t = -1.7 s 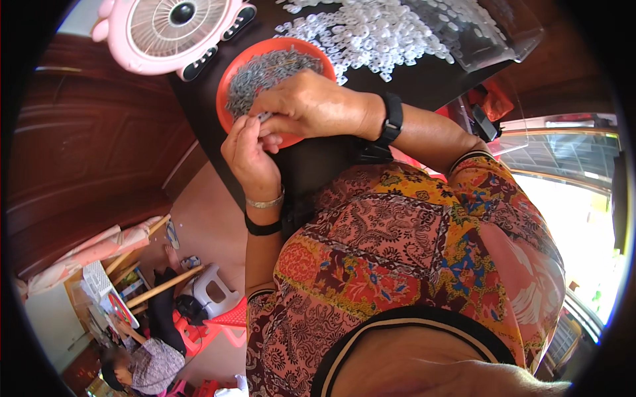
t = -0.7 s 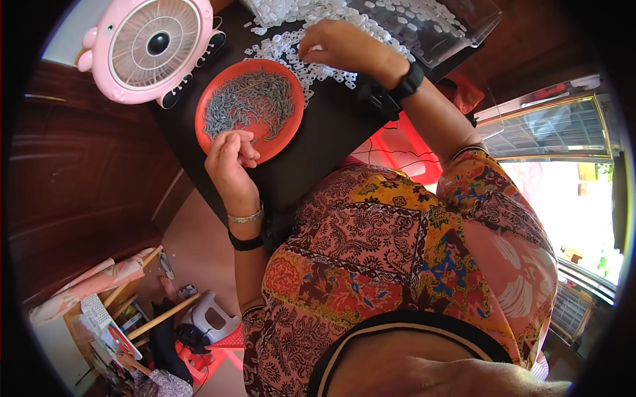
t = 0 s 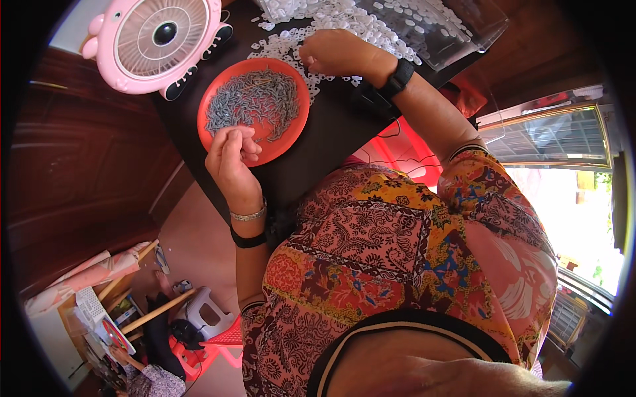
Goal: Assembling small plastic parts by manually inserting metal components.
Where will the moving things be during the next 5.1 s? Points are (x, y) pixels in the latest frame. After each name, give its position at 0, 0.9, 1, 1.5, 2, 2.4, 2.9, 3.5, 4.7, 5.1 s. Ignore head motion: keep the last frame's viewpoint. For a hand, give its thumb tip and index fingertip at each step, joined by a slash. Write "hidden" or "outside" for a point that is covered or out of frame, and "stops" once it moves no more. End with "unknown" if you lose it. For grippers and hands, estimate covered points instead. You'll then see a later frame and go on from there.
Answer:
small white plastic base: hidden hidden (232, 127) (237, 132) (235, 133) (235, 133) (238, 133) stops
left hand: (232, 131)/(250, 131) (228, 130)/(243, 126) (229, 130)/(244, 127) (234, 134)/(246, 137) (235, 136)/(243, 141) (235, 136)/(242, 141) (236, 135)/(244, 139) (238, 137)/(246, 143) (238, 137)/(248, 145) unknown
right hand: (313, 63)/(316, 62) (246, 128)/(236, 126) (249, 131)/(238, 128) (255, 135)/(245, 129) (266, 129)/(263, 124) (260, 131)/(255, 124) (246, 116)/(245, 120) (232, 111)/(247, 120) (229, 123)/(247, 131) (231, 124)/(248, 131)

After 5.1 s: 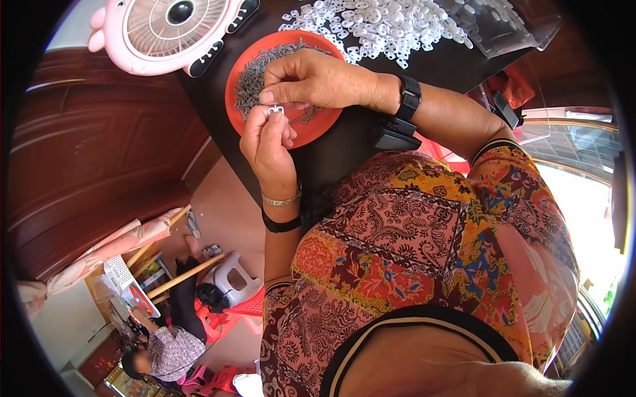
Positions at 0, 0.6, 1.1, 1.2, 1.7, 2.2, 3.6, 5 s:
small white plastic base: (276, 110) (278, 110) (273, 111) (272, 111) (267, 112) (269, 111) (255, 116) (268, 111)
white two-hole plastic cover: hidden hidden hidden hidden hidden (363, 15) (268, 101) (262, 96)
right hand: (264, 98)/(282, 106) (266, 103)/(281, 105) (262, 113)/(279, 111) (262, 112)/(278, 109) (329, 3)/outside (366, 19)/(363, 13) (279, 111)/(262, 102) (270, 92)/(259, 92)

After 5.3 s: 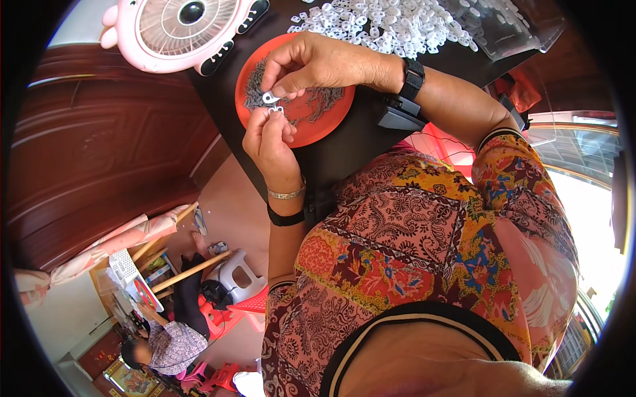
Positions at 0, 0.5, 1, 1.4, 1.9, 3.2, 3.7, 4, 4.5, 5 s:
small white plastic base: (276, 109) (271, 110) (271, 108) (271, 108) (272, 107) (275, 110) (270, 110) (267, 109) (275, 9) hidden
white two-hole plastic cover: (270, 97) (269, 102) (269, 102) (270, 104) (271, 103) (275, 107) (270, 107) (267, 106) (275, 8) hidden
left hand: (275, 112)/(283, 122) (272, 110)/(282, 120) (268, 109)/(282, 119) (267, 109)/(283, 110) (266, 109)/(279, 103) (264, 113)/(283, 115) (264, 119)/(284, 123) (255, 114)/(275, 116) (259, 119)/(278, 128) (269, 109)/(286, 121)
right hand: (276, 94)/(267, 93) (281, 114)/(269, 106) (283, 115)/(269, 107) (285, 115)/(270, 109) (286, 120)/(267, 107) (285, 127)/(272, 111) (284, 128)/(276, 116) (278, 125)/(268, 113) (289, 19)/outside unknown

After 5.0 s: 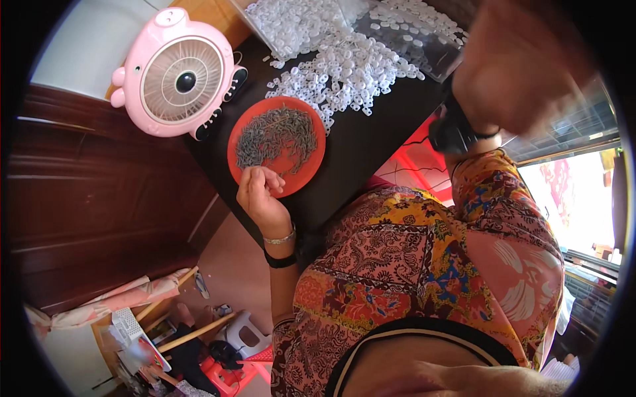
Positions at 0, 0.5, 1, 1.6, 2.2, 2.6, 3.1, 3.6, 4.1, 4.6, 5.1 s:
left hand: (256, 169)/(271, 178) (255, 165)/(270, 179) (261, 173)/(275, 185) (260, 163)/(274, 171) (257, 163)/(272, 171) (257, 165)/(273, 173) (258, 163)/(273, 171) (261, 159)/(275, 168) (266, 156)/(280, 165) (282, 153)/(294, 166) (281, 150)/(293, 163)

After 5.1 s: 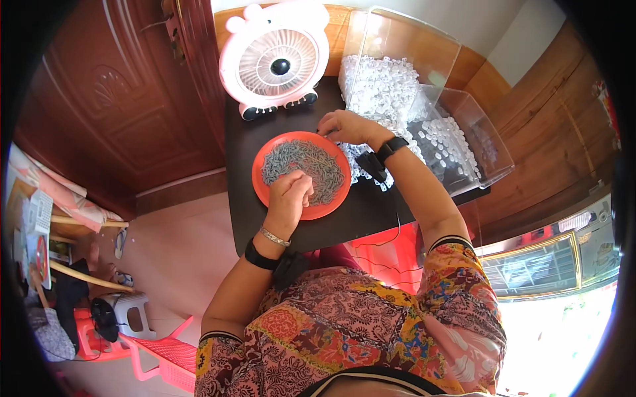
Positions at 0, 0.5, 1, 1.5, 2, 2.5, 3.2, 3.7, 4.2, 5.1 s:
left hand: (307, 178)/(309, 194) (310, 182)/(310, 198) (303, 180)/(305, 194) (272, 169)/(278, 181) (273, 171)/(278, 183) (280, 171)/(285, 183) (281, 173)/(286, 186) (283, 173)/(287, 187) (283, 174)/(287, 187) (298, 176)/(304, 185)
right hand: (331, 141)/(321, 138) (353, 141)/(347, 136) (347, 141)/(343, 143) (321, 180)/(315, 167) (302, 179)/(310, 173) (351, 136)/(357, 134) (359, 135)/(357, 135) (356, 136)/(360, 135) (353, 143)/(354, 143) (309, 182)/(303, 173)

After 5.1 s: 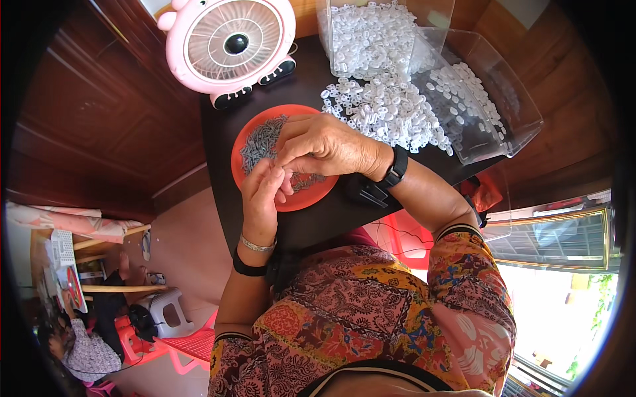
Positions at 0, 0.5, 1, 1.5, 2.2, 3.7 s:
small metal pin: hidden hidden hidden hidden (282, 151) (272, 164)
left hand: (275, 167)/(287, 173) (270, 168)/(281, 176) (270, 166)/(281, 170) (256, 163)/(266, 172) (261, 165)/(272, 173) (272, 171)/(282, 175)
right hand: (289, 172)/(279, 163) (287, 178)/(271, 166) (286, 173)/(273, 161) (298, 168)/(297, 161) (287, 151)/(284, 150) (276, 165)/(288, 165)

